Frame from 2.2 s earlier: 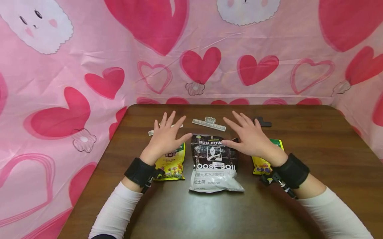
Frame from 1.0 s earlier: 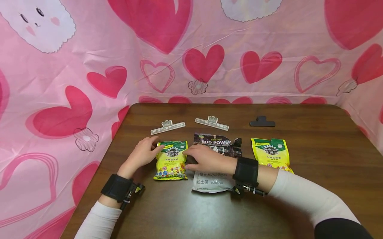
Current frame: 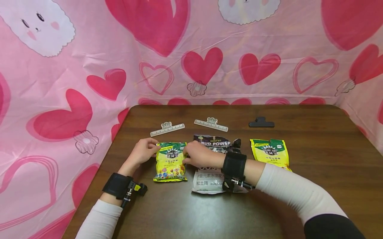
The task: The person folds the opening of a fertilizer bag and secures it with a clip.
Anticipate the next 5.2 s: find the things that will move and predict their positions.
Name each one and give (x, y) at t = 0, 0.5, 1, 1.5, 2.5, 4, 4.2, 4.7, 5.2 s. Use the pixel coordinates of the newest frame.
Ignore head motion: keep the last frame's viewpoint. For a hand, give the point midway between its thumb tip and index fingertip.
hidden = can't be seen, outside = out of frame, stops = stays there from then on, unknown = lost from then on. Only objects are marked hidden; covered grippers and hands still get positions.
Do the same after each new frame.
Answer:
small yellow and green fertilizer bag: (171, 162) (170, 161) (170, 160) (169, 158) (167, 151) (168, 153) (167, 153) (167, 155) (167, 157)
left hand: (156, 147) (155, 145) (153, 143) (152, 141) (148, 136) (153, 144) (153, 145) (152, 148) (152, 149)
right hand: (180, 163) (182, 158) (179, 151) (180, 148) (178, 144) (172, 146) stops

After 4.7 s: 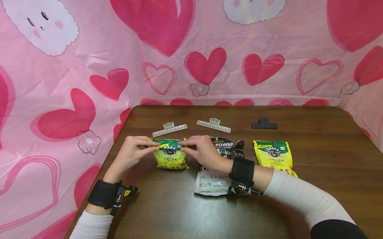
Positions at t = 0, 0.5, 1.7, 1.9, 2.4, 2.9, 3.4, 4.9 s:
left hand: (155, 148) (155, 149) (155, 150) (155, 150) (156, 150) (157, 151) (162, 152) (163, 153)
right hand: (176, 147) (177, 149) (178, 153) (179, 153) (179, 153) (177, 153) (170, 152) (165, 152)

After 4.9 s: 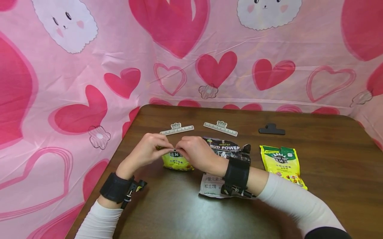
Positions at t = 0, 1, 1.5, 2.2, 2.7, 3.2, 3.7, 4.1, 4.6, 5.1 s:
left hand: (170, 152) (165, 151) (165, 150) (165, 150) (165, 139) (172, 119) (173, 123) (176, 125) stops
right hand: (172, 151) (178, 152) (180, 152) (184, 153) stops

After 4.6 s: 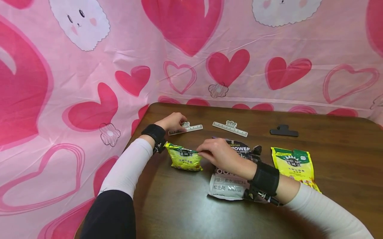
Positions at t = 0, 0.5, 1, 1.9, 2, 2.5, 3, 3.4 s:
white piano-key clip: (186, 128) (186, 128) (187, 128) (178, 128) (178, 130) (178, 135) (177, 140) (177, 140)
left hand: (184, 127) (185, 127) (185, 124) (176, 125) (176, 127) (173, 133) (172, 138) (173, 139)

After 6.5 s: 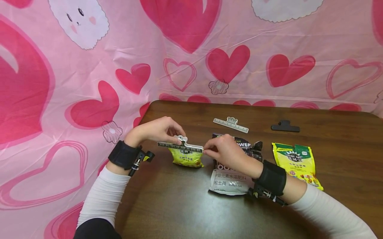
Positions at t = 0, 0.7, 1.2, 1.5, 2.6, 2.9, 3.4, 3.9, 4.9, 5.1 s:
left hand: (180, 143) (176, 147) (171, 145) (171, 142) (175, 140) (175, 140) (186, 131) (204, 133) (213, 143) (213, 145)
right hand: (200, 153) (197, 152) (192, 152) (190, 149) (193, 147) (194, 148) (200, 141) (231, 140) (259, 157) (258, 158)

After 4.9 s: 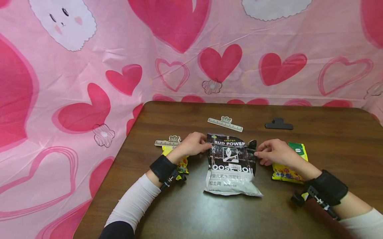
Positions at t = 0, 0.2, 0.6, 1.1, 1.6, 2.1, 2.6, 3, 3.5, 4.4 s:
black and white Bud Power fertilizer bag: (231, 165) (231, 165) (231, 164) (231, 163) (233, 155) (236, 146) (236, 139) stops
left hand: (207, 143) (208, 145) (208, 145) (208, 144) (210, 135) (211, 128) (210, 125) (210, 128) (209, 125) (215, 128)
right hand: (254, 155) (253, 157) (252, 155) (253, 153) (257, 144) (264, 138) (266, 135) (267, 136) (271, 136) (266, 136)

